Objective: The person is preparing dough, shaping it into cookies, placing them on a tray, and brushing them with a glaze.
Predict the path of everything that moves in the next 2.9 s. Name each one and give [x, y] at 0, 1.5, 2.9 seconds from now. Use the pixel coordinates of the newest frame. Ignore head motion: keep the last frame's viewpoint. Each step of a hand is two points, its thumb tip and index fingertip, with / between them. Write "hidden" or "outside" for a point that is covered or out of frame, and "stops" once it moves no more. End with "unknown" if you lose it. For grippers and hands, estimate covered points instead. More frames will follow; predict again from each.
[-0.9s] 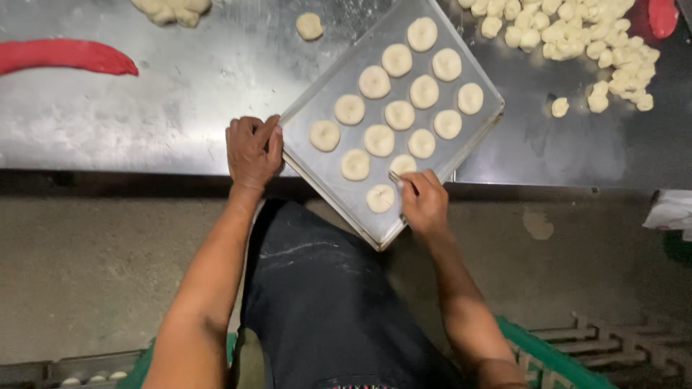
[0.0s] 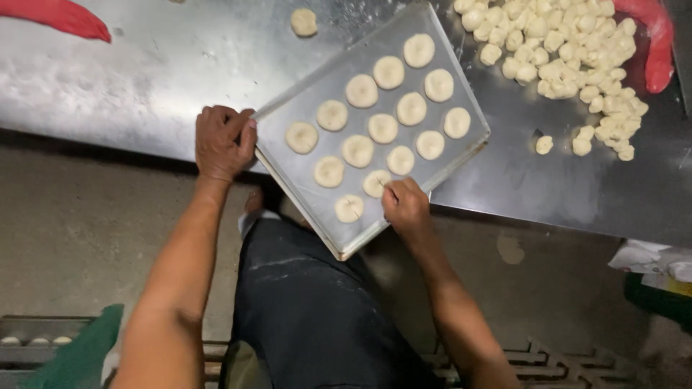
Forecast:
small metal cutting blade: [385, 185] [398, 69] [473, 145]
right hand: [388, 190]/[387, 187] [406, 77]/[405, 71] [480, 153]/[480, 148]

